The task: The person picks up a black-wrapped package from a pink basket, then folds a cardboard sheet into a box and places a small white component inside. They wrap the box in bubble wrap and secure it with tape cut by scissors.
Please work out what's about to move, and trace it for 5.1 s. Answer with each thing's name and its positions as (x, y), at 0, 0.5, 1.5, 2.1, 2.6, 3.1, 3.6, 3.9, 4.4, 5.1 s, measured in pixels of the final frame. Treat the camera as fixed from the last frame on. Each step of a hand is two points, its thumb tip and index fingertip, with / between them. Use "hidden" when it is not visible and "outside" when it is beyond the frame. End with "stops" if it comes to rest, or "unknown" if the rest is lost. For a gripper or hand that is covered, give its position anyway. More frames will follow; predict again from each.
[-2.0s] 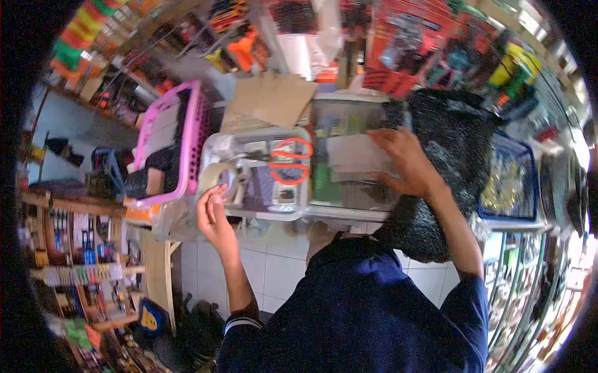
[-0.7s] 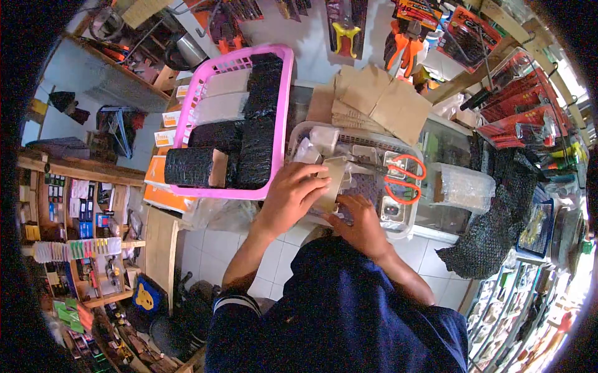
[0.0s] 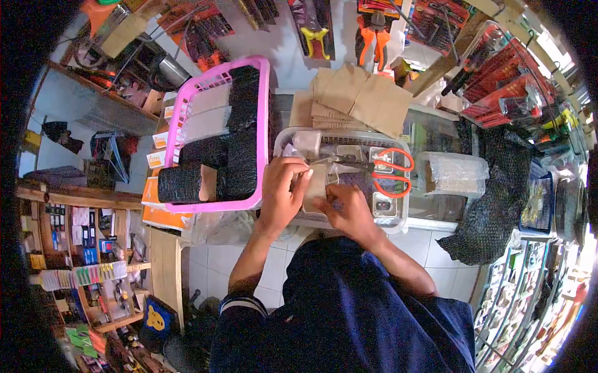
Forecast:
orange-handled scissors: (377, 170) (377, 170) (390, 181) (347, 194) (351, 187) (353, 177) (371, 168) stops
left hand: (310, 172)/(305, 169) (315, 182)/(307, 169) (309, 186)/(304, 181) (311, 187)/(310, 181) (297, 187)/(288, 155) (322, 212)/(295, 171) (311, 219)/(277, 181) (309, 270)/(318, 210) (405, 269)/(407, 218) (466, 176)/(471, 148)
right hand: (316, 205)/(329, 202) (313, 208)/(321, 203) (392, 198)/(400, 162) (347, 212)/(350, 184) (357, 212)/(353, 173) (360, 201)/(350, 160) (379, 186)/(375, 158) (373, 198)/(378, 175) (411, 239)/(429, 219) (464, 219)/(473, 214)

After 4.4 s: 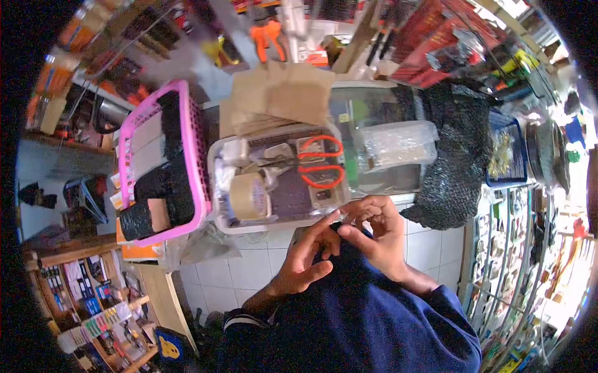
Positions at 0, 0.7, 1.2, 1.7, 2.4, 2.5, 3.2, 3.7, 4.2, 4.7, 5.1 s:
bubble-wrapped box: (397, 145) (414, 142) (416, 145) (410, 142) (404, 142) (403, 142) (400, 143) (400, 143) (395, 142) (406, 143) (414, 154)
left hand: (330, 266)/(333, 209) (409, 144)/(409, 113) (413, 129)/(408, 125) (398, 162)/(407, 141) (395, 163)/(403, 143) (395, 163)/(403, 144) (392, 164)/(403, 149) (393, 163)/(402, 149) (387, 167)/(404, 154) (392, 160)/(411, 126) (418, 170)/(412, 126)
right hand: (342, 230)/(357, 206) (413, 191)/(421, 185) (402, 194)/(409, 173) (411, 193)/(415, 178) (430, 183)/(428, 164) (430, 181)/(428, 162) (410, 160)/(420, 166) (406, 162)/(418, 173) (395, 163)/(404, 172) (394, 184)/(400, 187) (417, 180)/(415, 165)

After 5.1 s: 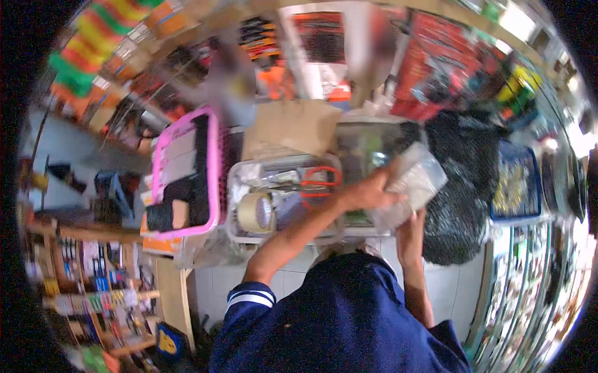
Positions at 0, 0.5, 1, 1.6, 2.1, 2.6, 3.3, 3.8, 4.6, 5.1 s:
bubble-wrapped box: (409, 186) (307, 202) (153, 178) (163, 188) stops
brown folding cardboard box: (294, 128) (294, 128) (294, 128) (294, 128) (294, 128) (302, 122) (360, 196) (353, 216) (359, 239) (398, 195)
left hand: (404, 201)/(405, 159) (223, 249)/(228, 211) (229, 234)/(205, 217) (234, 231)/(207, 215) (232, 232)/(215, 217) (271, 238)/(261, 222) (348, 222)/(294, 172) (341, 240)/(329, 204) (351, 238)/(346, 206) (338, 242)/(317, 192)
right hand: (409, 212)/(412, 198) (321, 202)/(312, 190) (155, 188)/(146, 167) (160, 191)/(154, 179) (306, 131)/(329, 105) (324, 123)/(340, 120) (413, 197)/(405, 192) (386, 223)/(392, 189) (385, 242)/(389, 218) (409, 229)/(420, 198)

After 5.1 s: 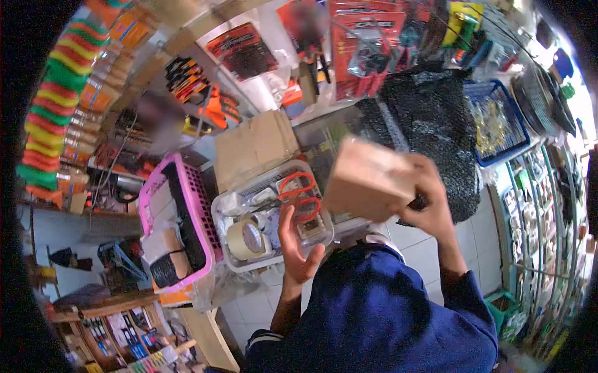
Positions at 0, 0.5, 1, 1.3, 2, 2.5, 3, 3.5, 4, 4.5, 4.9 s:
brown folding cardboard box: (370, 179) (353, 151) stops
left hand: (323, 247)/(288, 205) (285, 246)/(281, 236) (225, 249)/(214, 236) (238, 238)/(229, 225) (239, 249)/(220, 233) (233, 249)/(221, 236) (224, 246)/(221, 246) (227, 245)/(222, 242) (228, 244)/(223, 242) (232, 251)/(227, 247) (230, 247)/(221, 241)
right hand: (393, 209)/(393, 175) (365, 179)/(362, 151) (357, 170)/(361, 142) (307, 206)/(303, 186) (252, 263)/(252, 247) (258, 259)/(256, 246) (258, 259)/(256, 247) (253, 260)/(252, 247) (256, 257)/(255, 245) stops

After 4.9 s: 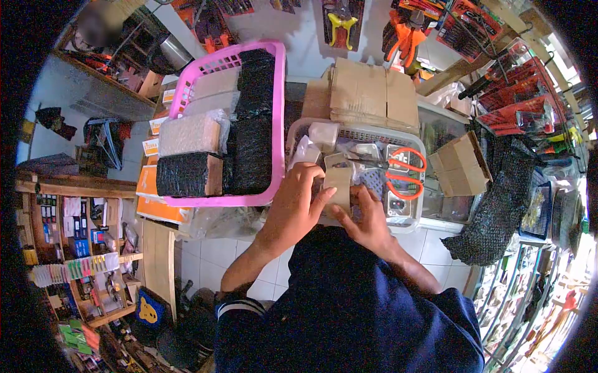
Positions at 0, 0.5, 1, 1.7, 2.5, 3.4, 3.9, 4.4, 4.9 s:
orange-handled scissors: (390, 169) (390, 169) (390, 169) (390, 169) (388, 168) (387, 193) (370, 191) (370, 194) (373, 185)
left hand: (332, 189)/(321, 175) (332, 187)/(325, 182) (331, 179)/(324, 172) (335, 194)/(335, 188) (337, 191)/(341, 181) (340, 193)/(339, 188) (335, 195)/(337, 189) (336, 193)/(336, 188) (321, 183)/(318, 158)
right hand: (335, 211)/(346, 195) (333, 210)/(344, 194) (331, 197)/(342, 186) (328, 211)/(343, 191) (396, 179)/(398, 159) (397, 222)/(388, 180) (382, 215)/(371, 179) (381, 212)/(377, 184) (385, 203)/(374, 173)

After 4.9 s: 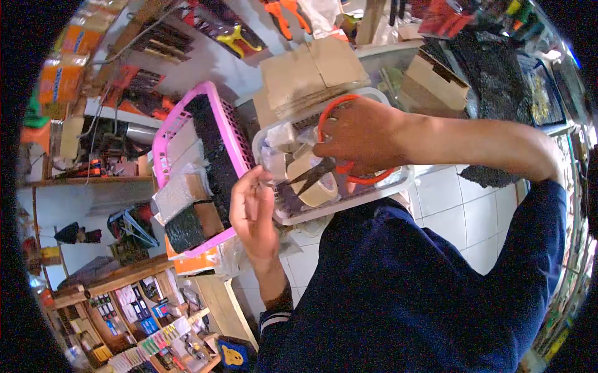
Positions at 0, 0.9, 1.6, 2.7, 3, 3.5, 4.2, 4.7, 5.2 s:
orange-handled scissors: (336, 160) (363, 142) (374, 194) (365, 200) (394, 146) (369, 123) stops
brown folding cardboard box: (435, 86) (435, 86) (435, 86) (435, 86) (435, 86) (435, 86) (435, 86) (430, 87) (415, 91)
left hand: (267, 189)/(257, 168) (299, 189)/(291, 167) (317, 208)/(316, 181) (325, 221)/(311, 176) (308, 231)/(275, 179) (312, 214)/(277, 175) (374, 184)/(349, 146) (467, 126)/(460, 88) (445, 124)/(451, 92)
right hand: (354, 173)/(327, 150) (368, 165)/(362, 132) (381, 227)/(365, 192) (367, 242)/(351, 190) (377, 177)/(378, 126) (365, 130)/(360, 113) (393, 174)/(394, 166) (476, 97)/(477, 79) (463, 106)/(466, 84)

